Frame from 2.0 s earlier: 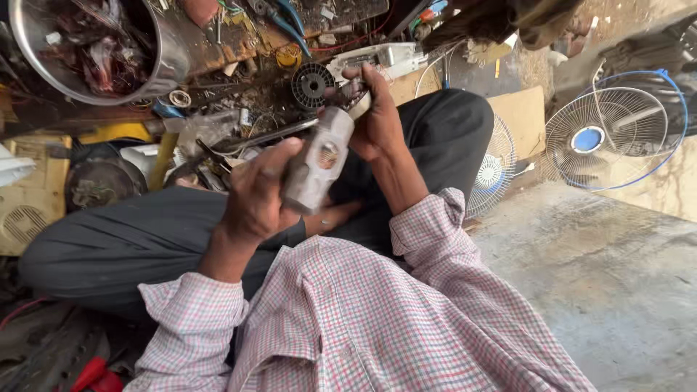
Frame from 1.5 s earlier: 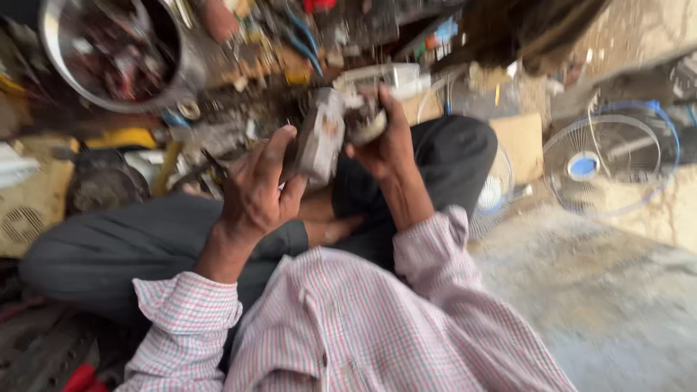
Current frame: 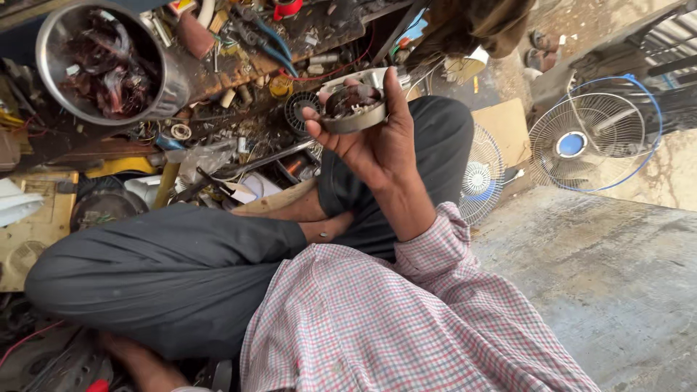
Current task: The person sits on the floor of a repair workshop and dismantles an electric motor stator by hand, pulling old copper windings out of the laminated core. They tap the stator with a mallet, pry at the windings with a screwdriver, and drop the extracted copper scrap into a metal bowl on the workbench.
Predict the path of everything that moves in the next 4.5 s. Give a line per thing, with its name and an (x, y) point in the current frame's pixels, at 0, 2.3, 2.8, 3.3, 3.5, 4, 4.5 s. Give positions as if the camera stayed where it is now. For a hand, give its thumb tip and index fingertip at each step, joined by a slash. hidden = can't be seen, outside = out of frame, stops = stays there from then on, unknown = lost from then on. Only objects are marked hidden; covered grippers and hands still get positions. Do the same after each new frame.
wooden-handled hammer: hidden hidden hidden hidden outside outside (189, 40)
ring-shaped motor stator: (353, 107) outside outside outside outside outside (355, 35)
right hand: (399, 74)/(340, 80) outside outside outside outside outside (349, 46)/outside

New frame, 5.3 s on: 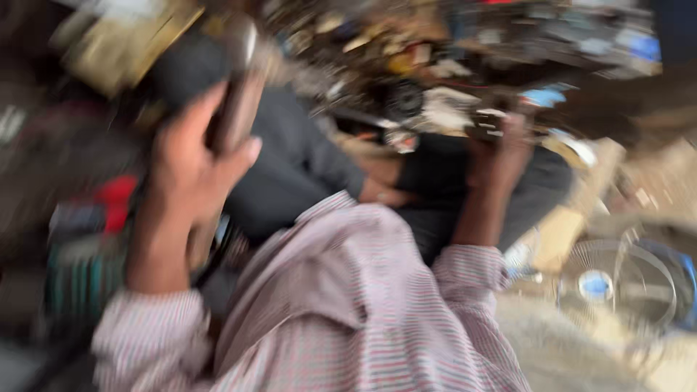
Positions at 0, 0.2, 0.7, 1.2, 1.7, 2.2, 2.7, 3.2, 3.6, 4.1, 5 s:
wooden-handled hammer: (234, 114) (143, 114) hidden hidden hidden hidden hidden hidden hidden hidden hidden
ring-shaped motor stator: (497, 122) (501, 105) (472, 126) (395, 135) (399, 118) (464, 113) (510, 145) (533, 166) (544, 143) (523, 121) (537, 113)
green-handled screwdriver: hidden hidden hidden hidden hidden hidden hidden outside (431, 151) (420, 137) (472, 164)
left hand: (247, 141)/(218, 81) (172, 122)/(140, 84) (224, 171)/(210, 164) (349, 85)/(417, 97) (395, 134)/(399, 86) (453, 113)/(457, 75) outside outside (373, 146)/(400, 114) (391, 152)/(419, 115) (471, 191)/(468, 152)
right hand: (508, 115)/(505, 107) (519, 117)/(509, 96) (436, 172)/(473, 129) (393, 176)/(400, 142) (409, 143)/(402, 126) (509, 139)/(485, 74) (546, 148)/(523, 119) (580, 164)/(563, 145) (599, 139)/(578, 117) (583, 113)/(562, 82) (593, 107)/(590, 89)

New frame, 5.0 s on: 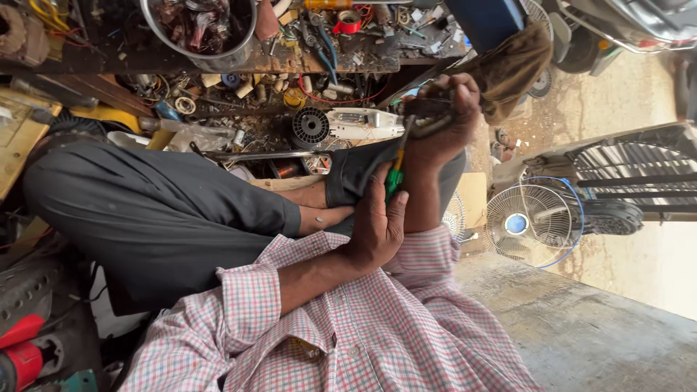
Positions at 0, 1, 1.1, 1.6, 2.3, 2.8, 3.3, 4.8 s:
ring-shaped motor stator: (429, 111) (396, 117) (388, 129) (385, 165) (383, 168) (363, 176) (384, 169) (370, 188)
green-handled screwdriver: (396, 172) (376, 150) (368, 156) (348, 186) (362, 197) (342, 198) (330, 209) (311, 194)
left hand: (403, 195)/(388, 162) (386, 172)/(372, 142) (369, 176)/(361, 146) (343, 204)/(338, 180) (365, 220)/(353, 189) (339, 225)/(330, 197) (329, 225)/(324, 197) (296, 196)/(293, 205)
right hand: (468, 95)/(461, 81) (418, 94)/(418, 92) (406, 106)/(406, 105) (396, 154)/(390, 140) (398, 166)/(385, 139) (384, 159)/(366, 146) (407, 161)/(383, 143) (375, 175)/(354, 171)

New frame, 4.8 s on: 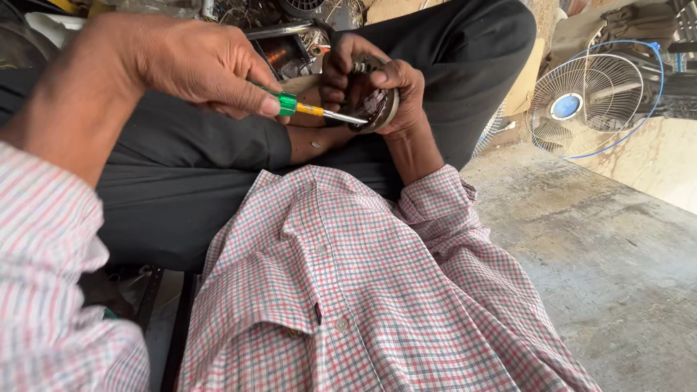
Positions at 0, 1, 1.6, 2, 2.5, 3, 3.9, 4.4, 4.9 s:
ring-shaped motor stator: (372, 98) (377, 79) (347, 123) (340, 61) (322, 99) (321, 132) (325, 89) (338, 71) (309, 51)
green-handled screwdriver: (292, 106) (292, 132) (303, 147) (279, 77) (298, 98) (290, 144) outside hidden hidden
left hand: (269, 114)/(271, 121) (276, 157)/(277, 130) (285, 159)/(293, 150) (303, 90)/(281, 67) (297, 111)/(289, 87) (287, 142)/(283, 131) outside unknown
right hand: (380, 78)/(349, 70) (404, 57)/(358, 50) (357, 91)/(319, 106) (359, 23)/(341, 20) (315, 65)/(314, 53) (304, 120)/(305, 105) (337, 47)/(319, 51) (359, 31)/(329, 35) (330, 6)/(291, 12)

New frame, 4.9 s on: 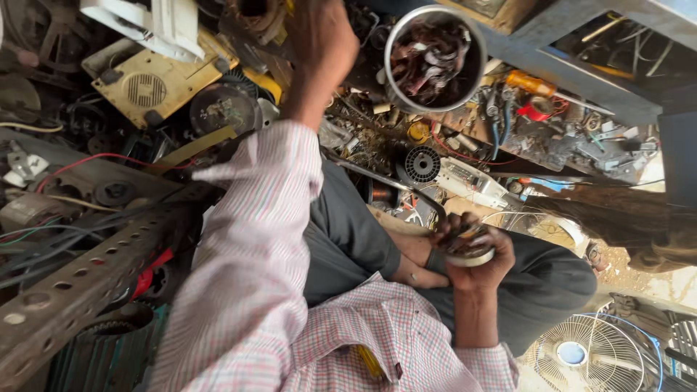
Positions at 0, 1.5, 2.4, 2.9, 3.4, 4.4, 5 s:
ring-shaped motor stator: (468, 245) (394, 185) (377, 150) (356, 149) (382, 186) (385, 204) (385, 203)
copper winding bundle with white insulation: hidden hidden (387, 148) (367, 147) hidden hidden (403, 215)
left hand: (339, 18)/(344, 9) (417, 221)/(409, 168) (373, 157)/(392, 138) (348, 143)/(375, 125) (403, 241)/(397, 161) (396, 225)/(399, 174) (388, 243)/(410, 191)
right hand: (497, 232)/(469, 222) (466, 206)/(450, 204) (590, 194)/(584, 168) (444, 97)/(443, 98) (426, 174)/(399, 151) (422, 160)/(385, 160) (425, 217)/(401, 222)

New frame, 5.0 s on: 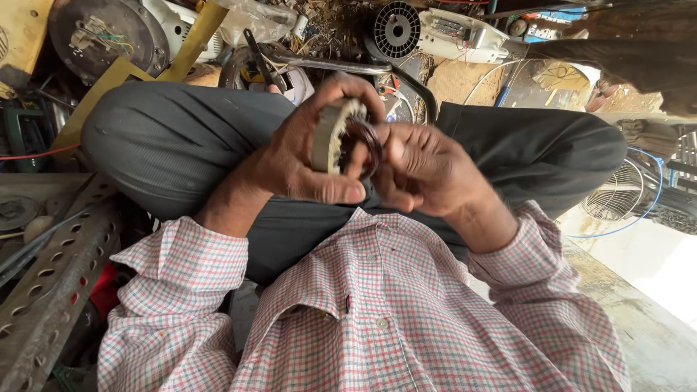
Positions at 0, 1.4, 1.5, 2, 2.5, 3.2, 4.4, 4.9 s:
ring-shaped motor stator: (339, 138) (383, 208) (388, 211) (386, 136) (374, 214) (282, 87) outside hidden
copper winding bundle with white insulation: (368, 147) (402, 211) (405, 214) (431, 157) (414, 233) outside (442, 40) (454, 43)
left hand: (355, 198)/(372, 105) (408, 232)/(425, 170) (403, 233)/(415, 169) (386, 225)/(392, 82) (391, 232)/(385, 157) (291, 109)/(291, 45) outside unknown
right hand: (399, 141)/(368, 155) (414, 216)/(419, 236) (436, 224)/(425, 246) (493, 155)/(471, 189) (477, 239)/(464, 257) (564, 26)/(524, 69) (440, 57)/(421, 65) (451, 58)/(430, 64)

